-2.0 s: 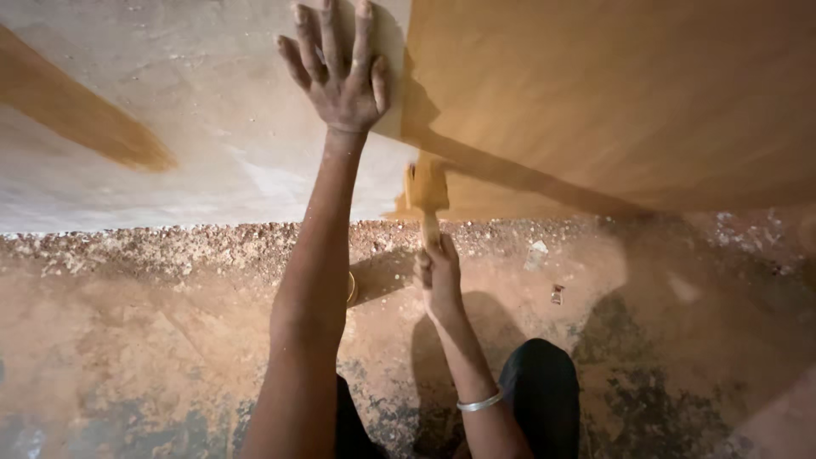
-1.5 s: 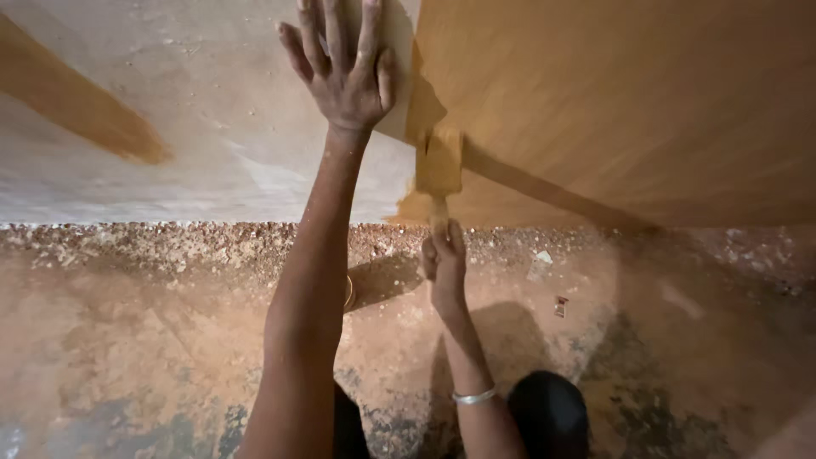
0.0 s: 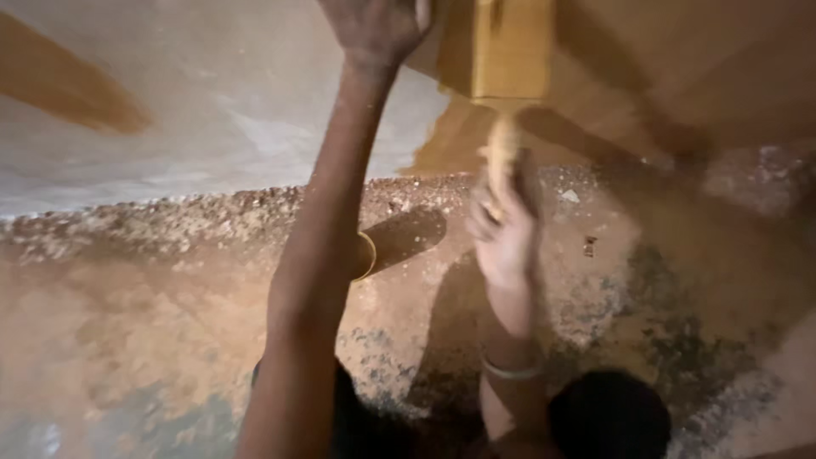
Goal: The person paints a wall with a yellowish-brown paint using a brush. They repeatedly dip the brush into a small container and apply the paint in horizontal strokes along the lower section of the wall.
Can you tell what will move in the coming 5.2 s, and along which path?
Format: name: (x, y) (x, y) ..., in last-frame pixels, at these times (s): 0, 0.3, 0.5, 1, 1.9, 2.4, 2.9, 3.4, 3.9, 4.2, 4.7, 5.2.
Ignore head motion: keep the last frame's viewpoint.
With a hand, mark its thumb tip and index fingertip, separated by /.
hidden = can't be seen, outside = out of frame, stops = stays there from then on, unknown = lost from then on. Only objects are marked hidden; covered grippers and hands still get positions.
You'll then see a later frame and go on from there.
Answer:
wide paintbrush coated in ochre paint: (509, 97) (454, 184) (469, 169) (473, 156) (473, 165) (459, 187) (467, 151) (479, 153) (440, 207) (486, 143) (463, 168) (442, 211)
right hand: (505, 174)/(489, 154) (461, 212)/(457, 209) (473, 198)/(461, 197) (472, 197)/(461, 185) (475, 205)/(465, 199) (464, 208)/(455, 212) (471, 195)/(458, 192) (484, 202)/(472, 199) (445, 222)/(440, 225) (482, 202)/(470, 190) (470, 209)/(459, 205) (453, 222)/(450, 222)

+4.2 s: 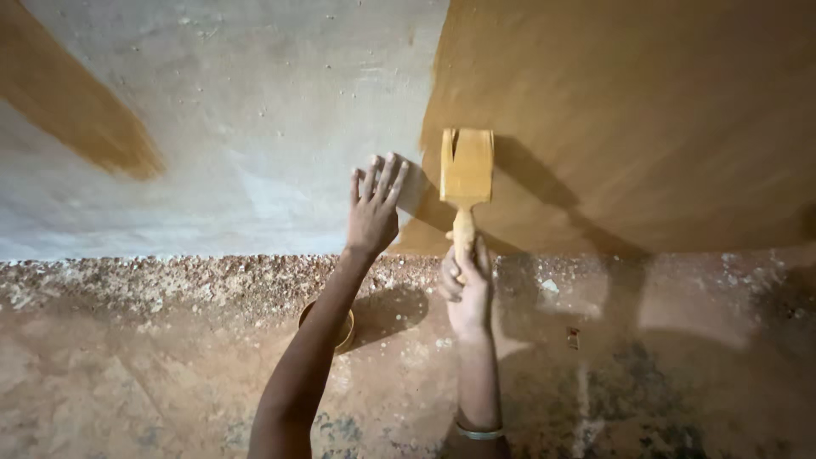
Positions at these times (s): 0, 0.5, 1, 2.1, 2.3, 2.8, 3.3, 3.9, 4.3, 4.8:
wide paintbrush coated in ochre paint: (465, 201) (445, 227) (425, 273) (475, 199) (430, 263) (467, 210) (459, 217) (402, 268) (321, 287) (324, 330)
left hand: (383, 206)/(404, 163) (384, 206)/(404, 163) (383, 205)/(404, 162) (383, 205)/(403, 162) (382, 207)/(404, 162) (378, 211)/(402, 166) (379, 216)/(402, 170) (346, 234)/(354, 220) (297, 298)/(294, 303) (308, 305)/(304, 302)
right hand: (461, 255)/(450, 244) (451, 265)/(440, 261) (435, 285)/(433, 285) (472, 253)/(457, 246) (434, 280)/(425, 276) (468, 259)/(455, 248) (462, 264)/(453, 255) (417, 288)/(420, 270) (369, 291)/(330, 280) (346, 332)/(343, 326)

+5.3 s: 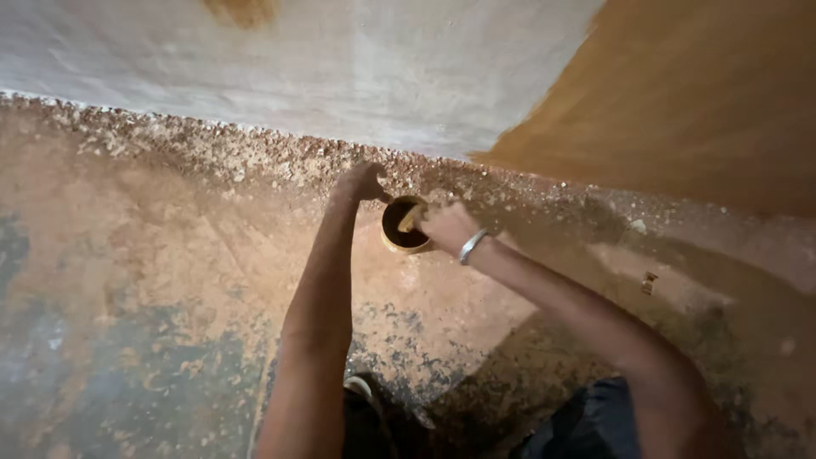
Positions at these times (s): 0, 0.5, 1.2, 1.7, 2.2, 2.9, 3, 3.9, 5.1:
wide paintbrush coated in ochre paint: (413, 218) (434, 228) (448, 230) (459, 237) (437, 219) (463, 223) (467, 225) (462, 213) (447, 215)
left hand: (388, 204)/(383, 176) (388, 203)/(398, 165) (389, 205)/(396, 165) (390, 205)/(376, 169) (389, 205)/(377, 176) stops
right hand: (418, 250)/(421, 219) (478, 225)/(442, 225) (490, 228)/(458, 227) (492, 232)/(475, 232) (469, 221)/(461, 217) (494, 217)/(491, 224) (496, 217)/(492, 223) (495, 211)/(487, 201) (497, 213)/(476, 207)

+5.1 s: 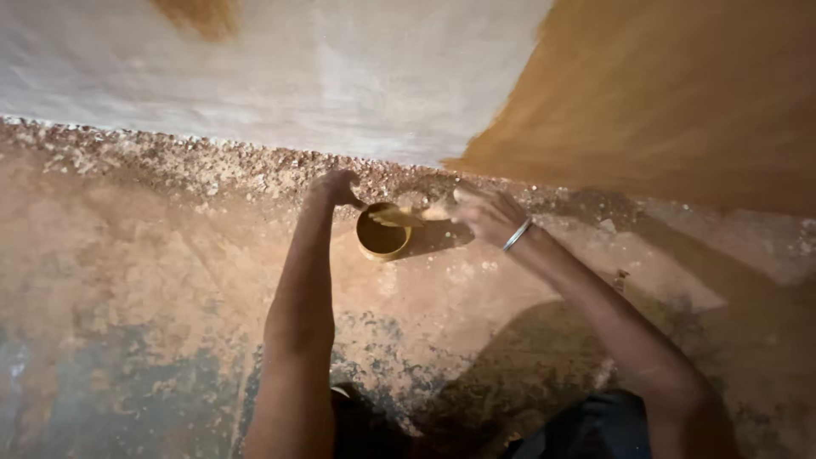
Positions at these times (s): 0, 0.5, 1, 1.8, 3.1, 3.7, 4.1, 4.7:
wide paintbrush coated in ochre paint: (420, 217) (466, 179) outside outside outside outside outside outside
left hand: (363, 209)/(357, 182) (385, 165)/(384, 143) outside outside outside outside outside outside
right hand: (467, 213)/(447, 208) (509, 195)/(507, 176) (685, 43)/(663, 19) (641, 16)/outside outside (658, 32)/(604, 45) (647, 31)/outside (684, 39)/(646, 32)

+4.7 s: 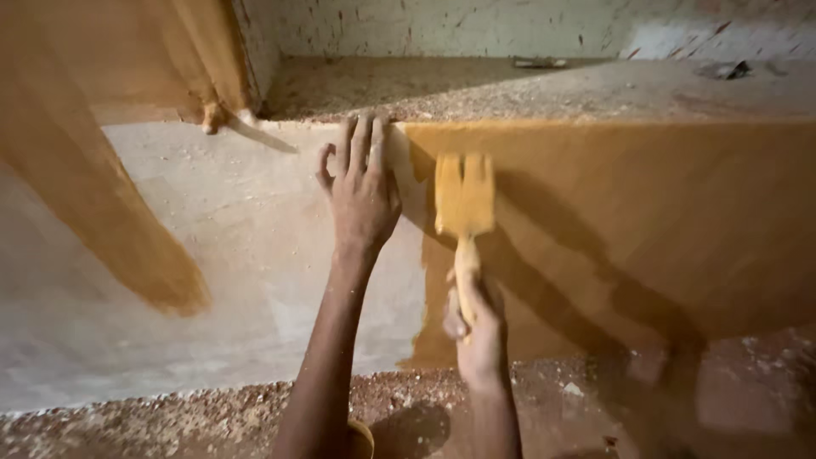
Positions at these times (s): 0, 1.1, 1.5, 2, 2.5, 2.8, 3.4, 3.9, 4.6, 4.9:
wide paintbrush coated in ochre paint: (465, 236) (427, 211) (442, 197) (455, 209) (457, 230) (459, 205) (450, 239) (438, 261) (449, 240) (430, 257)
right hand: (472, 275)/(453, 275) (433, 250)/(417, 246) (448, 244)/(431, 242) (464, 252)/(446, 249) (467, 264)/(446, 261) (466, 250)/(447, 252) (456, 268)/(437, 273) (447, 287)/(429, 279) (456, 282)/(434, 284) (439, 280)/(421, 265)

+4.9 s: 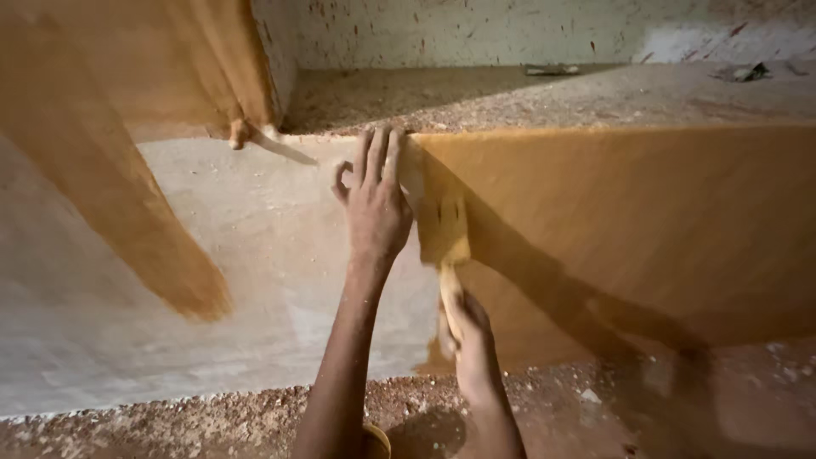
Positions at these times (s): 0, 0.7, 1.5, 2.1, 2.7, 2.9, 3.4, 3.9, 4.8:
wide paintbrush coated in ochre paint: (446, 263) (465, 243) (456, 257) (455, 283) (445, 328) (448, 302) (462, 221) (445, 308) (455, 288)
left hand: (381, 191)/(393, 128) (381, 188)/(394, 129) (383, 185)/(393, 126) (384, 187)/(395, 128) (382, 186)/(393, 130) (376, 228)/(387, 176) (391, 268)/(408, 225) (396, 270)/(408, 227) (398, 271)/(409, 227)
right hand: (455, 285)/(437, 270) (475, 285)/(451, 294) (465, 280)/(449, 275) (463, 302)/(450, 316) (447, 346)/(438, 356) (454, 328)/(441, 337) (471, 250)/(456, 260) (449, 332)/(439, 331) (460, 313)/(448, 326)

